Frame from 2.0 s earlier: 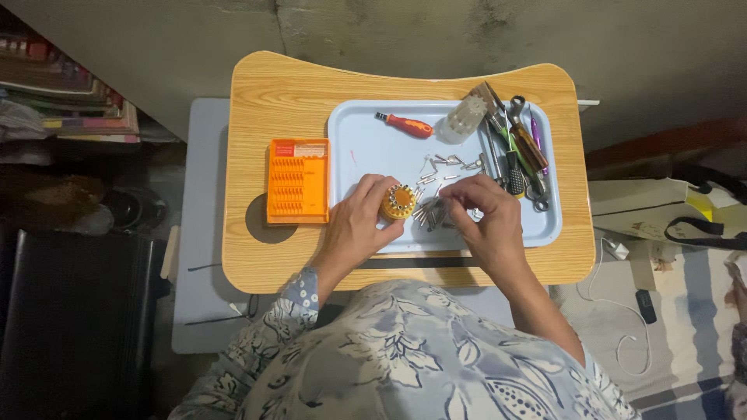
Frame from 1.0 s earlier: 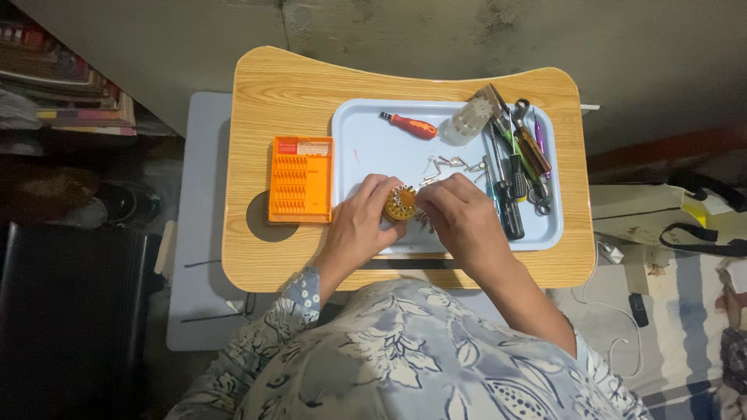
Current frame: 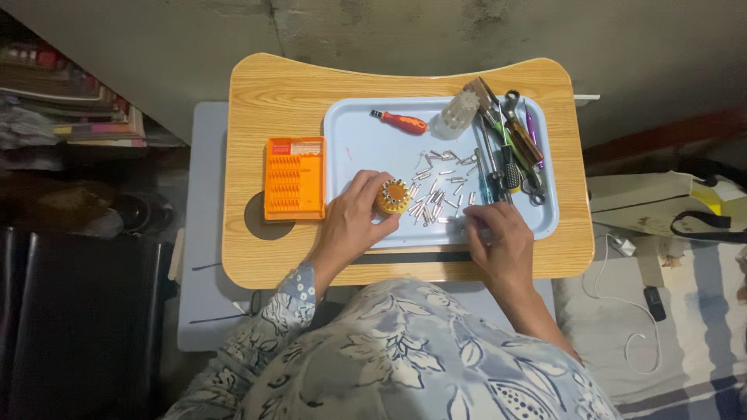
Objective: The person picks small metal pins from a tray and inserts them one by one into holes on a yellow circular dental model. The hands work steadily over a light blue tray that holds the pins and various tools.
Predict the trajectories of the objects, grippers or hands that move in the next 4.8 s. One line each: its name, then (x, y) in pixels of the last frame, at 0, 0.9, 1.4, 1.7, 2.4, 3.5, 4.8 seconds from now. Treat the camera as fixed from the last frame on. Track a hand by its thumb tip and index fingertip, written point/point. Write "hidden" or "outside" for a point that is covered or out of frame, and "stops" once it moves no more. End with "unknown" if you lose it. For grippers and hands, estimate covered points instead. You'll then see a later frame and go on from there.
right hand: (472, 221)/(469, 211) (431, 219)/(442, 203) (443, 217)/(444, 210) (450, 218)/(454, 212) (428, 233)/(417, 220) (415, 210)/(411, 201) (443, 224)/(448, 217)

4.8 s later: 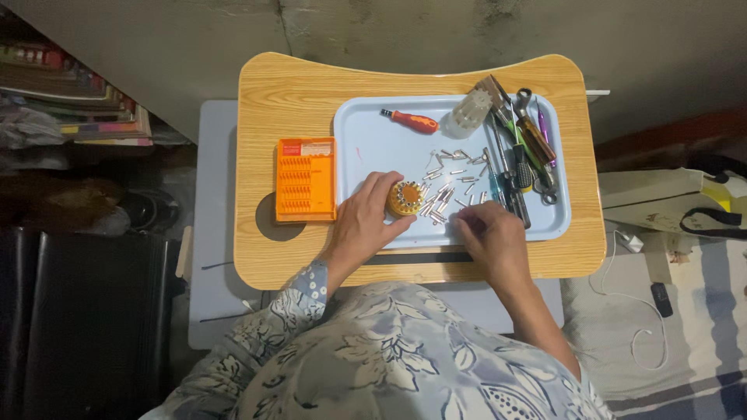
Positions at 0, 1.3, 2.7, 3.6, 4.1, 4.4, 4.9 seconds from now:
small metal bit: hidden (444, 214) (426, 198) hidden hidden hidden hidden
right hand: (457, 223)/(462, 216) (451, 225)/(456, 219) (435, 201)/(440, 190) (453, 208)/(454, 197) (450, 225)/(448, 215) (441, 225)/(439, 216) (434, 237)/(426, 226)

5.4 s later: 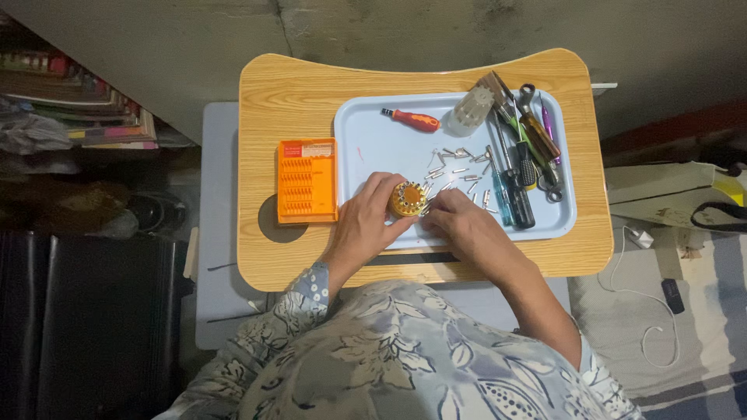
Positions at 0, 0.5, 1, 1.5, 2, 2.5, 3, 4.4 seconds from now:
right hand: (437, 231)/(427, 219) (442, 206)/(435, 196) (431, 205)/(431, 177) (430, 206)/(425, 175) (465, 197)/(466, 187) (463, 212)/(464, 204) (456, 215)/(453, 202) (431, 193)/(432, 184)

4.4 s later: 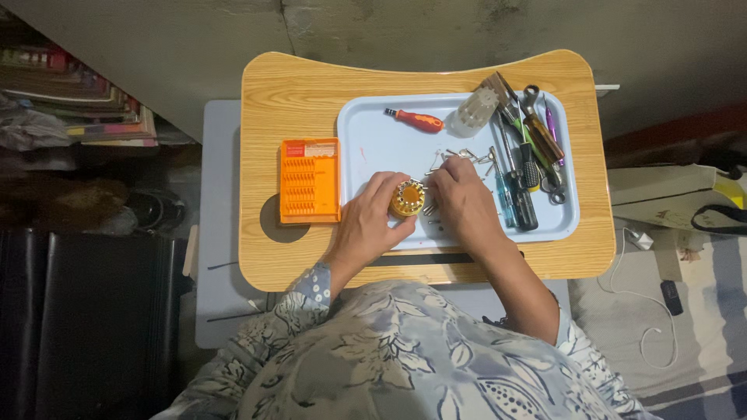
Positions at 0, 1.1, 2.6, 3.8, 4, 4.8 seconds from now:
right hand: (433, 192)/(434, 183) (429, 208)/(437, 181) (429, 208)/(431, 200) stops

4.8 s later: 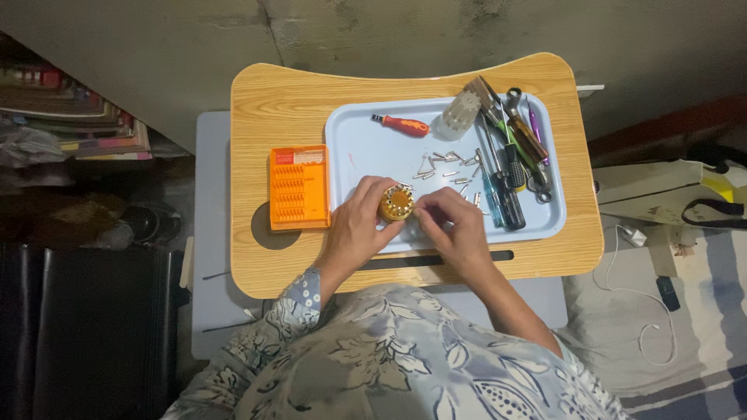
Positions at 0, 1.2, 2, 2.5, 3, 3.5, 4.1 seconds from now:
small metal bit: hidden (439, 192) (415, 203) (417, 205) hidden hidden hidden
right hand: (417, 213)/(420, 207) (445, 196)/(444, 184) (419, 207)/(418, 202) (423, 208)/(425, 200) (475, 217)/(477, 210) (486, 227)/(489, 220) (447, 217)/(443, 201)

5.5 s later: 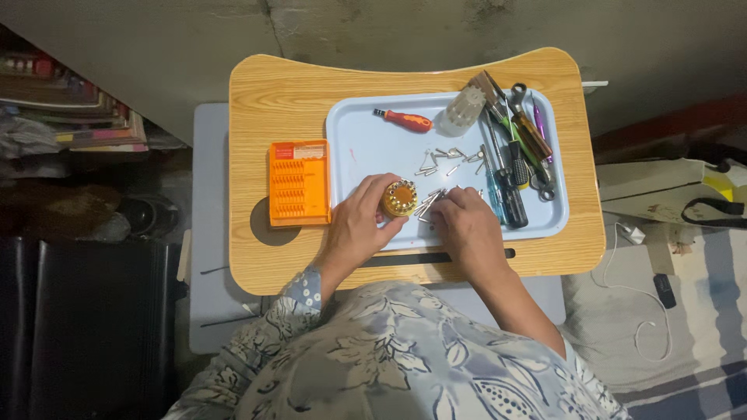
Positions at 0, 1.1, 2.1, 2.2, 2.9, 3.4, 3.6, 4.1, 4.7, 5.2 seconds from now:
right hand: (436, 220)/(435, 212) (424, 207)/(435, 185) (420, 206)/(428, 189) (421, 207)/(427, 185) (418, 209)/(421, 202) (418, 211)/(421, 202) (421, 212)/(423, 203) (461, 217)/(463, 209) (480, 207)/(478, 200) (487, 205)/(482, 195)

